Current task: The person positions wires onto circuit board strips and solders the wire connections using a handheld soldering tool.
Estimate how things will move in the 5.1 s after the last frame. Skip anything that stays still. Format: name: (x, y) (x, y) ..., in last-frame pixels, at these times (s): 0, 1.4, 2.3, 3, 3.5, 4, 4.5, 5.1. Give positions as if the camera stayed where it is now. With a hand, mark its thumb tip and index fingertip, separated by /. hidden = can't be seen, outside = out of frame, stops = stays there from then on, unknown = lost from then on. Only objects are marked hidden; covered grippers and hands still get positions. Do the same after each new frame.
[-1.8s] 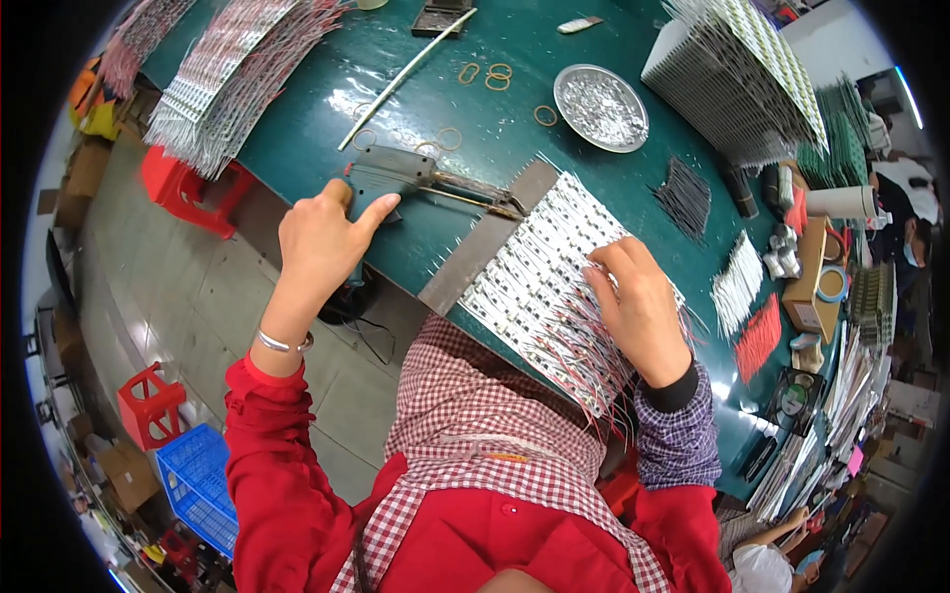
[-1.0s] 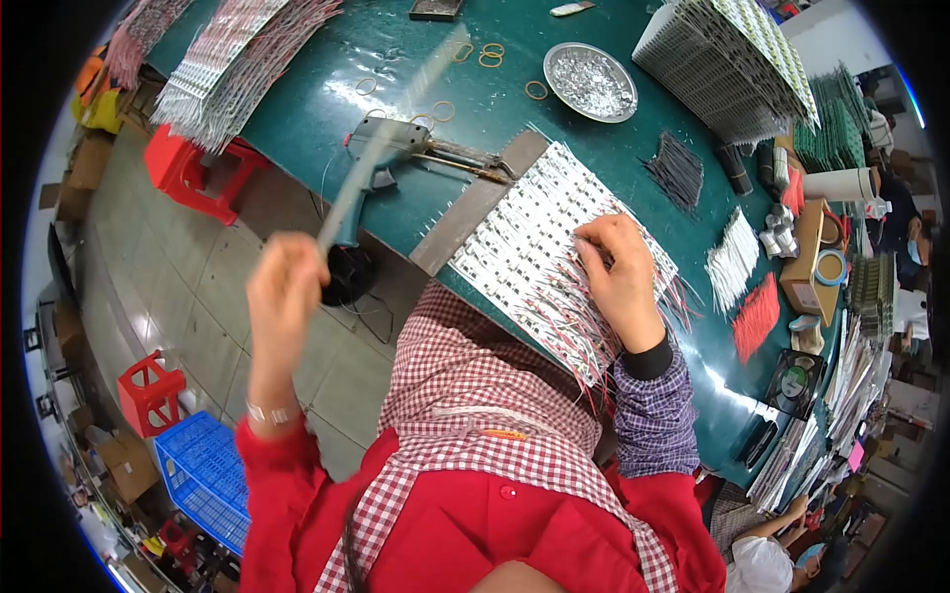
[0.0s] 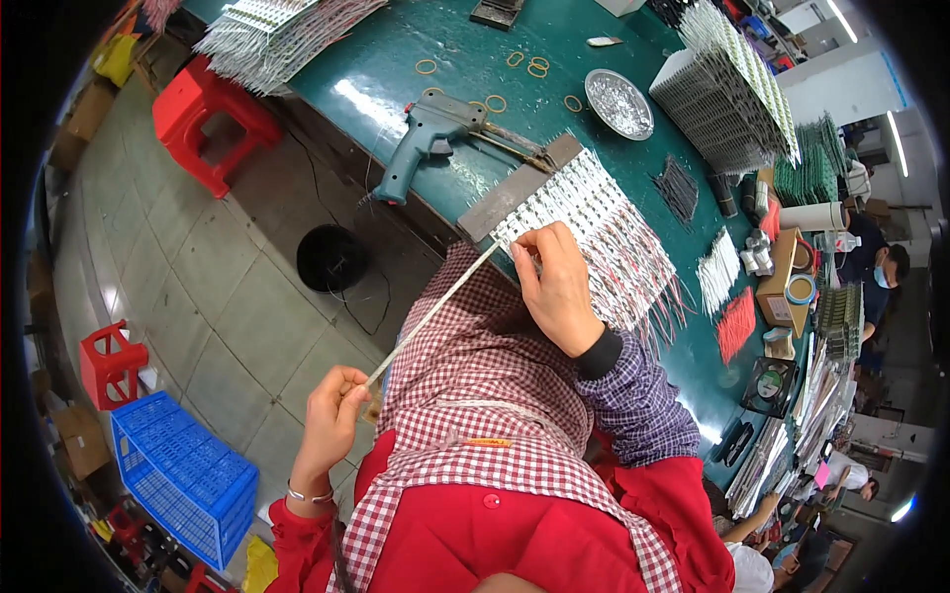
long thin white rod: (430, 313) (472, 280) (501, 251) (511, 240) (519, 231) (521, 233) (520, 234) (538, 217)
left hand: (360, 386)/(361, 382) (392, 359)/(401, 366) (427, 323)/(443, 350) (437, 315)/(446, 342) (440, 312)/(446, 344) (450, 305)/(458, 336) (444, 312)/(452, 343) (440, 304)/(441, 299)
right hand: (516, 252)/(526, 246) (549, 266)/(554, 262) (596, 262)/(602, 257) (615, 229)/(617, 224) (574, 189)/(576, 187) (573, 195)/(581, 193) (574, 197)/(582, 195) (618, 176)/(614, 169)

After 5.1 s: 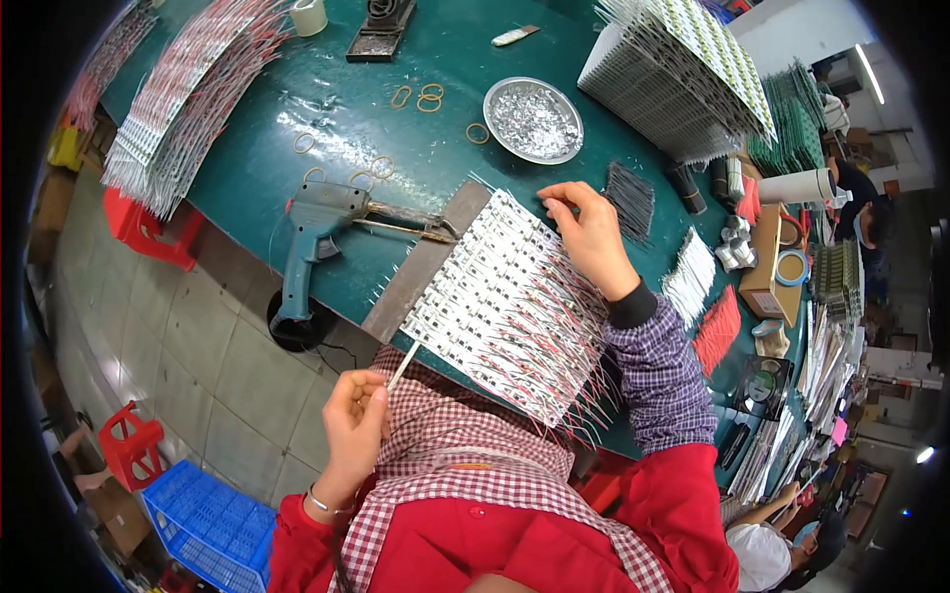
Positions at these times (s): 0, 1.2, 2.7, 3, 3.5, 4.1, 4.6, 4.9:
long thin white rod: (456, 285) (474, 279) (501, 269) (505, 260) (503, 254) (498, 267) (305, 126) (313, 125)
left hand: (381, 386)/(383, 379) (418, 372)/(421, 347) (416, 381)/(449, 321) (410, 380)/(451, 300) (401, 368)/(454, 290) (365, 379)/(413, 299) (244, 222)/(272, 160) (301, 234)/(297, 198)
right hand: (551, 200)/(547, 192) (525, 194)/(534, 191) (514, 220)/(531, 212) (509, 221)/(527, 214) (502, 214)/(518, 212) (554, 207)/(555, 199) (584, 263)/(587, 231) (529, 288)/(549, 231)

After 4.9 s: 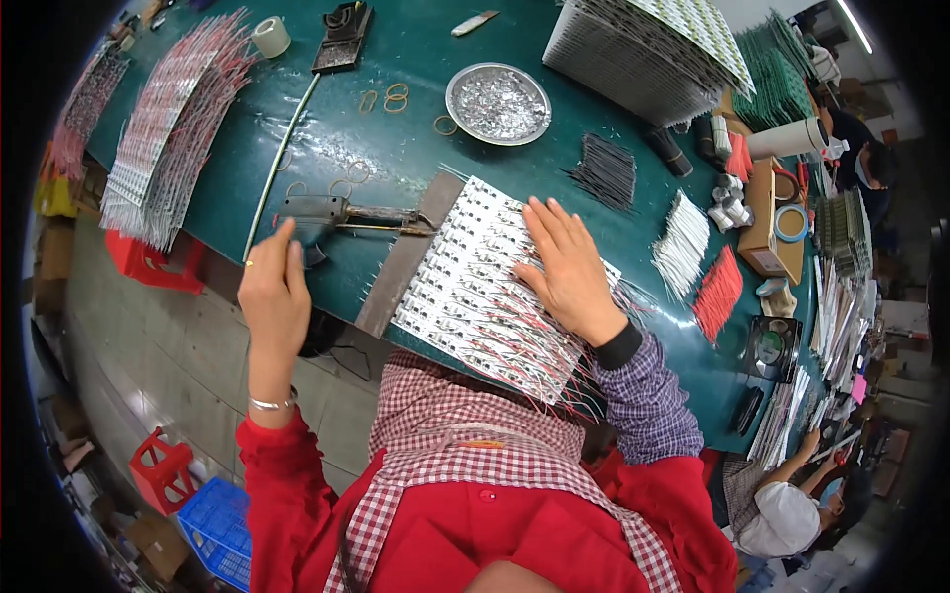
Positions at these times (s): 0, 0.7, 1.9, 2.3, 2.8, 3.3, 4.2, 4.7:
teal soldering gun: (313, 213) (297, 224) (137, 219) (283, 216) (309, 216) (358, 242) (410, 261) (413, 257)
small bunch of black wires: hidden (600, 168) (595, 160) (606, 167) (556, 186) (518, 207) stops
left hand: (291, 247)/(283, 214) (294, 283)/(270, 254) (176, 257)/(170, 211) (314, 264)/(309, 227) (349, 267)/(329, 212) (397, 285)/(384, 252) (432, 310)/(429, 296) (431, 299)/(423, 282)
right hand: (516, 269)/(529, 210) (592, 197)/(597, 178) (598, 168)/(601, 162) (608, 174)/(608, 167) (577, 195)/(574, 194) (523, 212)/(512, 199) (532, 234)/(517, 207) unknown

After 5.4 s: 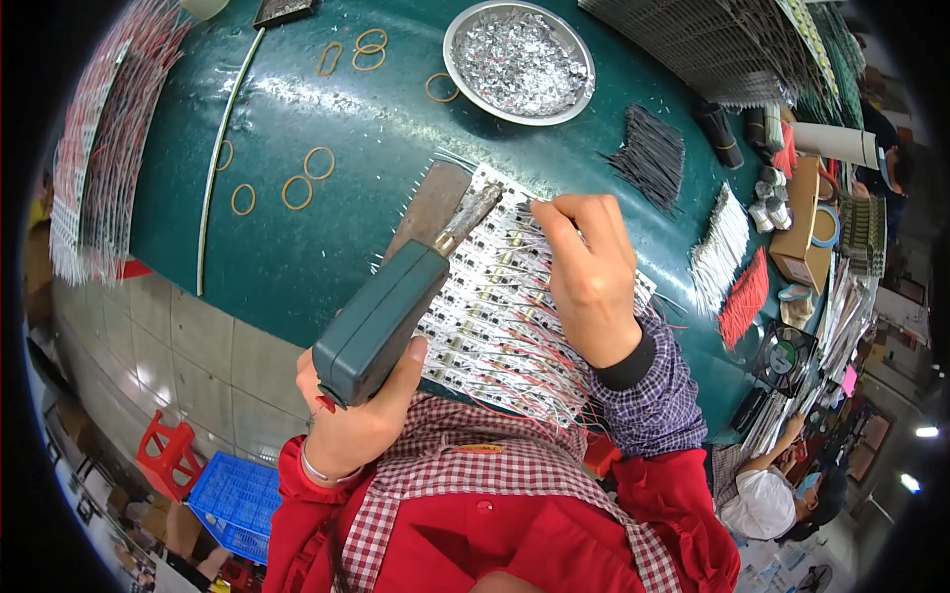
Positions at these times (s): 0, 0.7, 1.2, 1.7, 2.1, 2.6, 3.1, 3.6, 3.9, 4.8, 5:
teal soldering gun: (382, 320) (389, 323) (397, 326) (376, 338) (371, 347) (390, 347) (379, 355) (376, 357) (396, 349) (374, 355) (364, 363)
small bunch of black wires: (537, 209) (528, 218) (525, 219) (526, 220) (522, 233) stops
left hand: (417, 363)/(416, 341) (423, 354)/(408, 336) (422, 353)/(411, 333) (414, 365)/(405, 350) (407, 378)/(403, 367) (415, 371)/(406, 352) (409, 378)/(403, 365) (405, 379)/(399, 367) (416, 373)/(410, 358) (409, 383)/(405, 373) (400, 392)/(398, 378)
right hand: (556, 240)/(545, 206) (549, 246)/(535, 216) (549, 245)/(533, 218) (550, 246)/(533, 219) (546, 259)/(532, 230) (546, 258)/(526, 231) (541, 256)/(527, 235) (542, 257)/(528, 235) (538, 254)/(524, 234) (549, 254)/(522, 230) (539, 259)/(527, 234)

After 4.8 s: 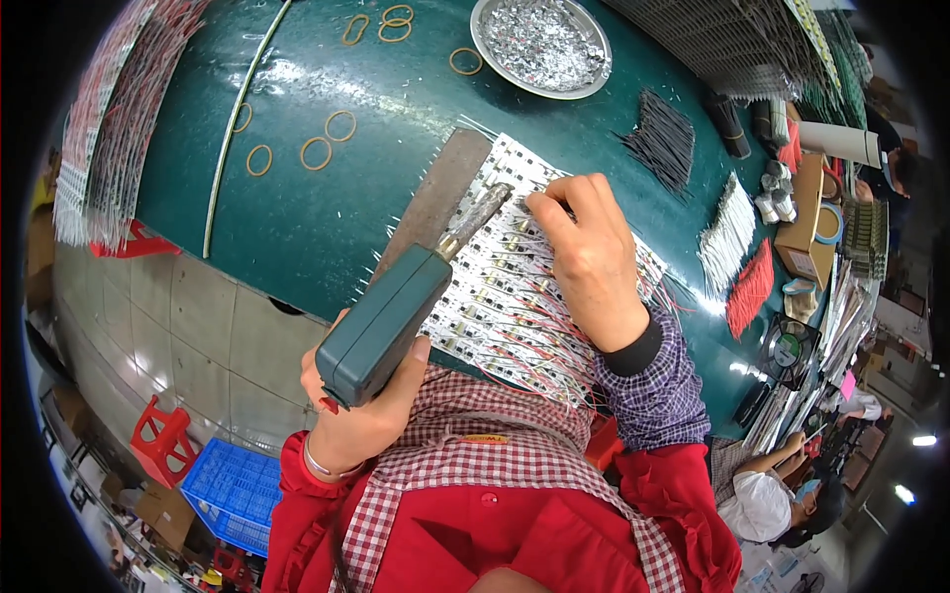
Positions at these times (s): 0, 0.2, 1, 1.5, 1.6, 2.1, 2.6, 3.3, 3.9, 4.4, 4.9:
teal soldering gun: (384, 322) (373, 331) (399, 334) (378, 343) (385, 339) (396, 333) (373, 342) (381, 354) stops
small bunch of black wires: (531, 202) (534, 206) (523, 219) (523, 219) (523, 219) (523, 215) (525, 215) (514, 234) (514, 233) (513, 231) hidden
left hand: (420, 352)/(416, 341) (408, 363)/(408, 347) (418, 356)/(414, 342) (410, 362)/(404, 346) (413, 361)/(408, 344) (420, 357)/(414, 344) (414, 365)/(404, 347) (410, 373)/(403, 358) stops
right hand: (563, 229)/(538, 202) (554, 232)/(543, 206) (545, 243)/(534, 221) unknown

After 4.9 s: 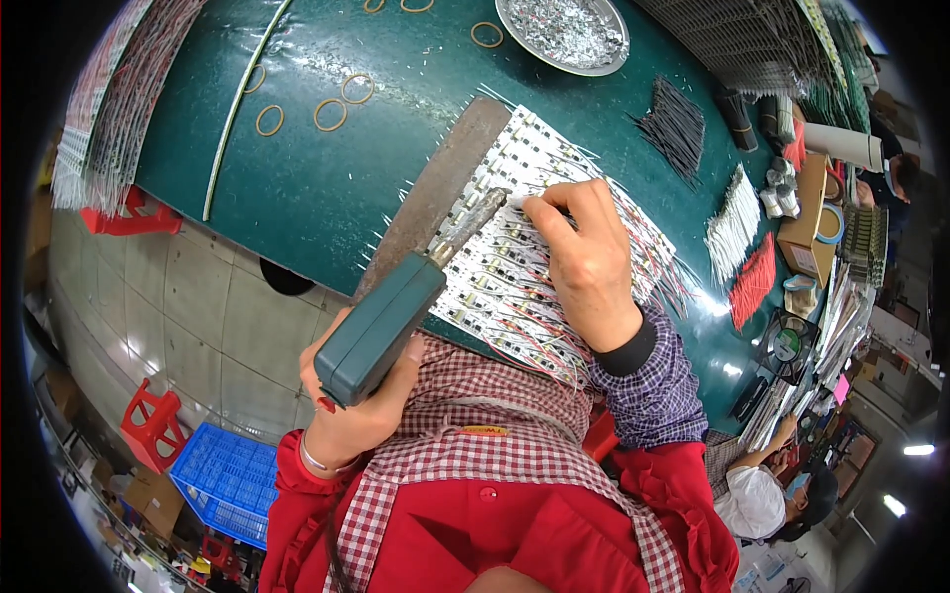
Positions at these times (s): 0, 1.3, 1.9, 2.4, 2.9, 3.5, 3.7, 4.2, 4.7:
teal soldering gun: (380, 326) (376, 327) (368, 341) (376, 341) (368, 346) (363, 354) (368, 357) (374, 360) (361, 366)
small bunch of black wires: hidden (526, 200) (519, 221) (517, 219) (517, 220) (511, 233) stops
left hand: (414, 348)/(407, 332) (413, 350)/(407, 329) (404, 359)/(396, 341) (406, 360)/(399, 341) (404, 365)/(396, 345) (396, 372)/(390, 354) (397, 376)/(391, 358) (397, 376)/(392, 358) (393, 381)/(385, 363)

